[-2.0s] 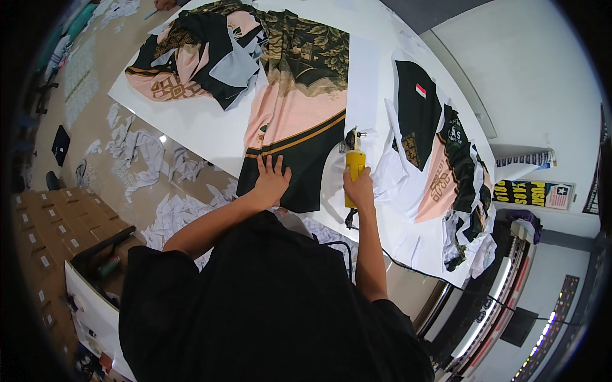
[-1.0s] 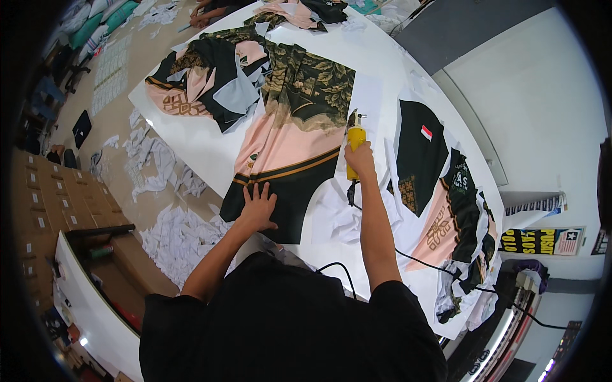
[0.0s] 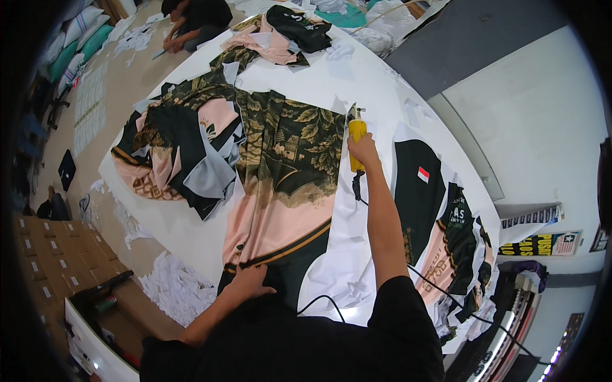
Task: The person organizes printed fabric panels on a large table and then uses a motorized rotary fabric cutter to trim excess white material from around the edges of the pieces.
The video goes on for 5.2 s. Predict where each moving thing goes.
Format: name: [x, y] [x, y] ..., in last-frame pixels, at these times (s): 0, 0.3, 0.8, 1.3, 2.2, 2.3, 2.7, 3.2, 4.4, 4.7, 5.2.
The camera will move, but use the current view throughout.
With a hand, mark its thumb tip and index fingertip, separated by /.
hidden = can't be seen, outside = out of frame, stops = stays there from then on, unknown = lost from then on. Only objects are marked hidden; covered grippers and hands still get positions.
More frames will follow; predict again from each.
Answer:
yellow rotary fabric cutter: [357, 133] [357, 128] [356, 258] [362, 320] [352, 350] [354, 349] [370, 343] [378, 338] [405, 309] [411, 304] [424, 247]
leaf-patterned pink and green fabric panel: [285, 191] [285, 191] [278, 179] [276, 134] hidden hidden hidden hidden [225, 108] stops
green sleeve panel with flag: [418, 198] [418, 198] [418, 198] [418, 198] [418, 198] [418, 198] [418, 198] [418, 198] [402, 204] [379, 173] [359, 140]
green and pink panel with lettering: [449, 248] [449, 248] [449, 248] [449, 248] [449, 248] [449, 248] [449, 248] [449, 248] [449, 248] [440, 238] [415, 201]
white fabric offcut: [344, 265] [344, 265] [344, 265] [344, 265] [325, 270] [324, 272] [312, 305] hidden hidden hidden hidden
left hand: [274, 293]/[261, 273] [269, 279]/[256, 259] [251, 215]/[256, 203] [253, 140]/[253, 124] [317, 272]/[331, 259] [312, 273]/[323, 263] [295, 324]/[298, 321] [319, 306]/[323, 304] [398, 197]/[399, 177] [375, 145]/[370, 126] [353, 223]/[355, 191]
right hand: [348, 137]/[366, 138] [349, 130]/[366, 134] [351, 264]/[356, 266] [357, 323]/[355, 325] [347, 351]/[344, 351] [348, 351]/[346, 350] [364, 345]/[361, 345] [374, 340]/[369, 340] [403, 310]/[399, 310] [407, 307]/[405, 308] [421, 251]/[419, 253]

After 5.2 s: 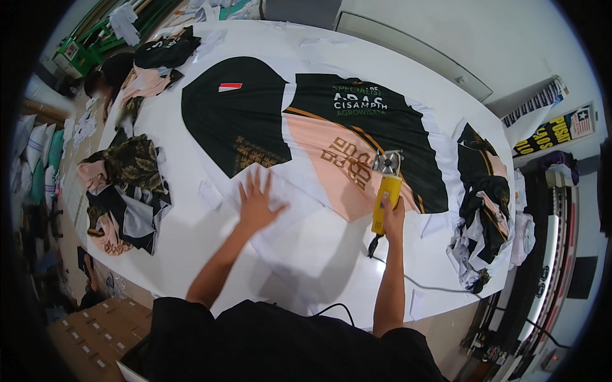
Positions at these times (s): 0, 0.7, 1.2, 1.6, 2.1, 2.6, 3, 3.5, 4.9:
yellow rotary fabric cutter: [389, 190] [365, 251] [354, 275] [350, 310] [322, 332] [307, 327] [307, 322] [305, 298] [297, 206]
green sleeve panel with flag: [239, 117] [229, 151] [219, 163] [220, 166] [220, 166] [222, 172] [222, 171] [221, 171] [220, 166]
green and pink panel with lettering: [359, 141] [357, 181] [359, 186] stops
left hand: [282, 200]/[264, 167] [226, 279]/[221, 235] [223, 288]/[218, 247] [266, 300]/[278, 283] [263, 323]/[268, 316] [227, 288]/[220, 257] unknown
right hand: [385, 197]/[387, 199] [360, 258]/[364, 257] [349, 282]/[355, 281] [343, 314]/[348, 312] [314, 342]/[328, 339] [300, 338]/[316, 335] [299, 332]/[315, 329] [297, 308]/[313, 305] [288, 218]/[308, 215]

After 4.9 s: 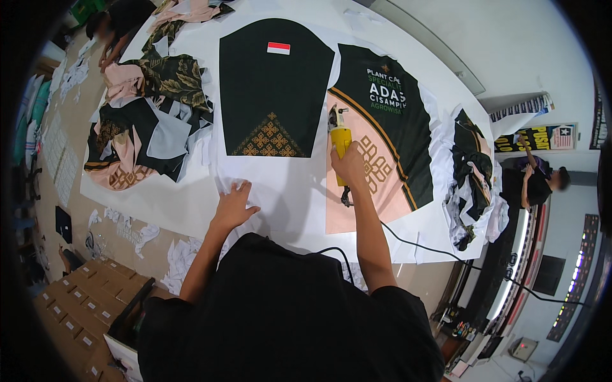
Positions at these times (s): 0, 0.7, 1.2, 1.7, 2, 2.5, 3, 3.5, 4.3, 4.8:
yellow rotary fabric cutter: [341, 139] [341, 109] [341, 97] [345, 78] [347, 69] [348, 50] [360, 104] [382, 162] [372, 216] [355, 215]
green sleeve panel with flag: [274, 94] [273, 91] [273, 91] [272, 88] [272, 86] [271, 89] [263, 121] [228, 135] [226, 139] [230, 142]
left hand: [257, 210]/[247, 184] [257, 209]/[247, 184] [258, 210]/[248, 184] [259, 211]/[248, 186] [259, 212]/[247, 187] [259, 224]/[246, 205] [255, 184]/[240, 157] [209, 186]/[186, 155] [227, 155]/[213, 133] [227, 155]/[215, 136]
right hand: [334, 148]/[349, 149] [333, 116]/[350, 116] [332, 103]/[349, 104] [336, 83]/[353, 87] [338, 73]/[355, 77] [341, 51]/[358, 55] [358, 103]/[360, 109] [380, 165]/[377, 167] [368, 220]/[369, 220] [351, 220]/[348, 218]

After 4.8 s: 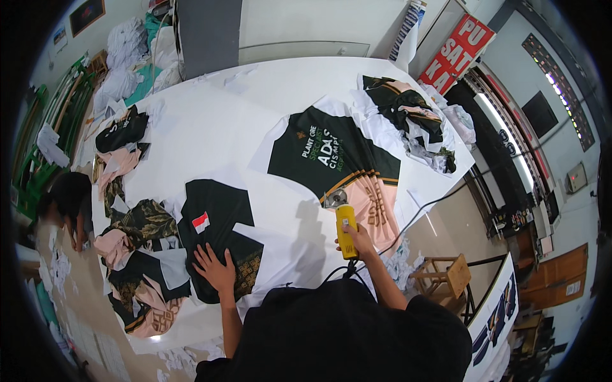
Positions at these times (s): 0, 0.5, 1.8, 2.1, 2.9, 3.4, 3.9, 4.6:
yellow rotary fabric cutter: [345, 221] [344, 233] [337, 221] [337, 215] [333, 201] [325, 191] [315, 183] [301, 175]
right hand: [344, 226]/[343, 226] [340, 245]/[354, 239] [334, 233]/[346, 227] [335, 227]/[347, 220] [335, 214]/[343, 202] [330, 204]/[335, 191] [322, 195]/[326, 181] [309, 185]/[312, 171]

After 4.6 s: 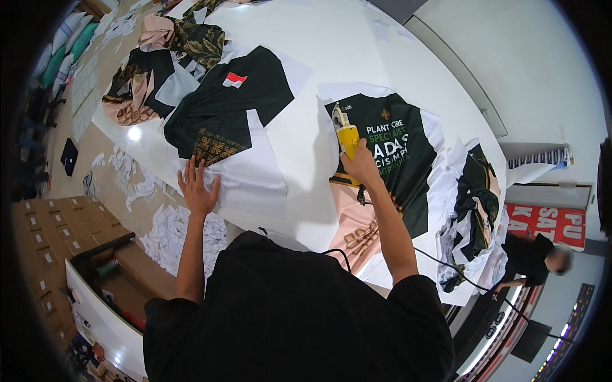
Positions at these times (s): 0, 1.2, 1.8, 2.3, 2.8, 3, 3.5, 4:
yellow rotary fabric cutter: [348, 139] [352, 104] [386, 198] [349, 177] [334, 180] [333, 183] [322, 186] [313, 189]
left hand: [216, 178]/[202, 161] [214, 175]/[201, 159] [268, 140]/[263, 125] [223, 159]/[214, 140] [220, 165]/[210, 150] unknown
right hand: [344, 154]/[359, 147] [349, 107]/[349, 113] [381, 206]/[385, 200] [337, 195]/[357, 181] [319, 201]/[346, 178] [317, 203]/[347, 180] [313, 207]/[337, 182] [303, 211]/[326, 186]

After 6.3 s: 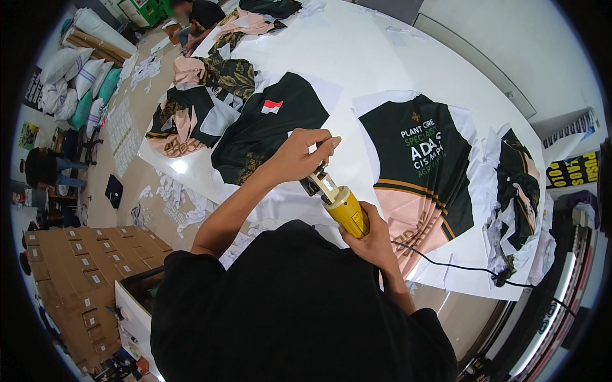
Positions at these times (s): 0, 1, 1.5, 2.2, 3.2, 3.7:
yellow rotary fabric cutter: [342, 205] [348, 205] [348, 207] [351, 200] [283, 269] [275, 274]
left hand: [337, 142]/[328, 154] [347, 137]/[336, 152] [347, 142]/[336, 156] [339, 139]/[334, 149] [251, 249]/[256, 246] [250, 274]/[254, 254]
right hand: [343, 228]/[358, 203] [347, 228]/[363, 203] [349, 230]/[364, 206] [353, 228]/[367, 201] [296, 281]/[294, 261] [290, 285]/[287, 268]

